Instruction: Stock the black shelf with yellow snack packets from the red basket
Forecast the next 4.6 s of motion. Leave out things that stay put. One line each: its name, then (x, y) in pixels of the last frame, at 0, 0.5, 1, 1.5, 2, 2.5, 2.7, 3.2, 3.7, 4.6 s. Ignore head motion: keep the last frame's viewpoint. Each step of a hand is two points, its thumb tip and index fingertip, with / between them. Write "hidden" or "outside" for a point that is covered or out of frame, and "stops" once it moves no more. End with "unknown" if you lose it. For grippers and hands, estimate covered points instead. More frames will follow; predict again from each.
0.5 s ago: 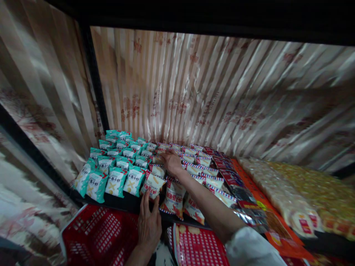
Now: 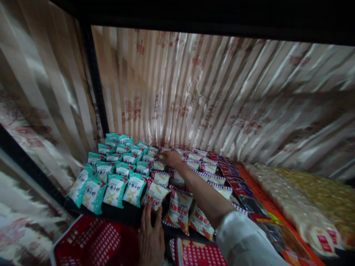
white and red snack bag with striped edge: (179, 211) (179, 211) (179, 211) (174, 200) (173, 201) (173, 199) (171, 199) (174, 204) (172, 201) (172, 199)
left hand: (154, 225)/(161, 207) (154, 227)/(161, 208) (156, 231)/(163, 213) (155, 226)/(160, 209) (154, 223)/(159, 208) (152, 220)/(156, 206) (151, 220)/(156, 207) (155, 227)/(161, 209) (184, 243)/(183, 220) (180, 237)/(182, 214)
right hand: (163, 156)/(163, 157) (169, 154)/(167, 152) (184, 243)/(177, 225) (178, 232)/(173, 215) (177, 222)/(182, 201) (176, 215)/(182, 194) (173, 216)/(179, 195) (193, 215)/(189, 196) (181, 175)/(180, 170) (179, 164)/(178, 163)

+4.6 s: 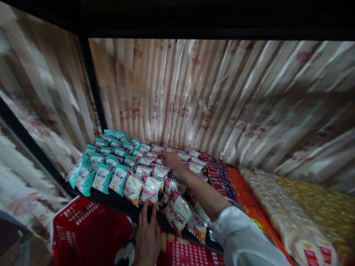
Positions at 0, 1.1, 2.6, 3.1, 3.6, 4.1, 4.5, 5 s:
white and red snack bag with striped edge: (177, 212) (177, 212) (172, 208) (168, 207) (169, 203) (168, 201) stops
left hand: (151, 223)/(156, 204) (150, 222)/(154, 202) (156, 200)/(161, 185) (155, 208)/(158, 196) (167, 231)/(174, 218) (165, 229)/(172, 215) stops
right hand: (164, 160)/(164, 160) (166, 152)/(166, 152) (176, 208)/(170, 190) (168, 204)/(166, 189) (177, 185)/(174, 179) (173, 180)/(172, 176) (177, 171)/(176, 170) (180, 163)/(179, 160)

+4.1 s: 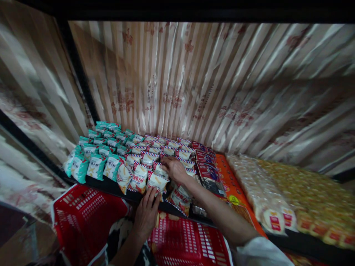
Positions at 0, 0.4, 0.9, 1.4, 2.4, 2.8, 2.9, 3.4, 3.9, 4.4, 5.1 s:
white and red snack bag with striped edge: (180, 199) (180, 199) (180, 199) (180, 199) (180, 199) (180, 199) (180, 199) (180, 199) (180, 194) (179, 189) (176, 190)
left hand: (154, 206)/(160, 194) (155, 205)/(161, 193) (156, 206)/(162, 193) (155, 204)/(161, 192) (155, 205)/(162, 191) (156, 205)/(162, 192) (156, 205)/(162, 193) (153, 210)/(162, 197) (153, 211)/(161, 197) (152, 211)/(160, 197) (170, 225)/(180, 211)
right hand: (162, 165)/(162, 161) (167, 158)/(166, 156) (170, 150)/(169, 147) (166, 149)/(166, 147) (175, 139)/(175, 139) (184, 144)/(181, 143) (188, 149)/(184, 148) (197, 210)/(193, 198) (186, 198)/(196, 183) (183, 194)/(189, 185) (193, 185)/(195, 174)

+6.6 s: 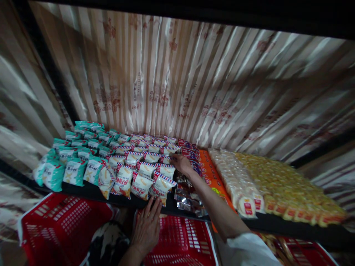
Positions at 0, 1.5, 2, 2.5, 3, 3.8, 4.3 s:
left hand: (154, 220)/(162, 203) (154, 216)/(163, 203) (154, 214)/(163, 203) (154, 215)/(163, 202) (152, 223)/(162, 205) (109, 196)/(98, 184) (116, 190)/(107, 178)
right hand: (171, 161)/(171, 158) (174, 146)/(172, 145) (171, 140)/(172, 140) unknown

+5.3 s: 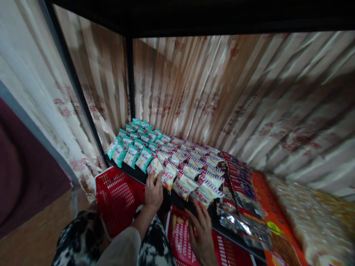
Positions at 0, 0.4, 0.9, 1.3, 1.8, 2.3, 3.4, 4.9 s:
silver and dark red foil packet: (244, 224) (244, 224) (244, 224) (244, 224) (244, 224) (244, 224) (244, 224) (235, 215)
left hand: (159, 183)/(161, 173) (159, 183)/(162, 173) (159, 190)/(164, 179) (155, 202)/(159, 192) (172, 249)/(177, 236) outside (193, 237)/(192, 216) (230, 231)/(238, 218)
right hand: (190, 221)/(185, 211) (190, 225)/(184, 215) (191, 233)/(184, 223) (192, 248)/(185, 237) (231, 259)/(223, 240) outside outside (267, 224)/(257, 209)

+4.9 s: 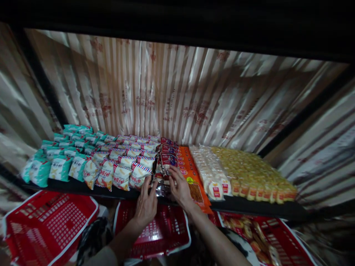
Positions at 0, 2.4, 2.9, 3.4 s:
silver and dark red foil packet: (162, 182) (172, 184) stops
left hand: (153, 195)/(157, 182) (165, 177)/(160, 166) (166, 177)/(161, 164) (165, 176)/(165, 165)
right hand: (170, 177)/(166, 169) (171, 150)/(175, 149) (172, 148)/(176, 147) (172, 148)/(175, 145)

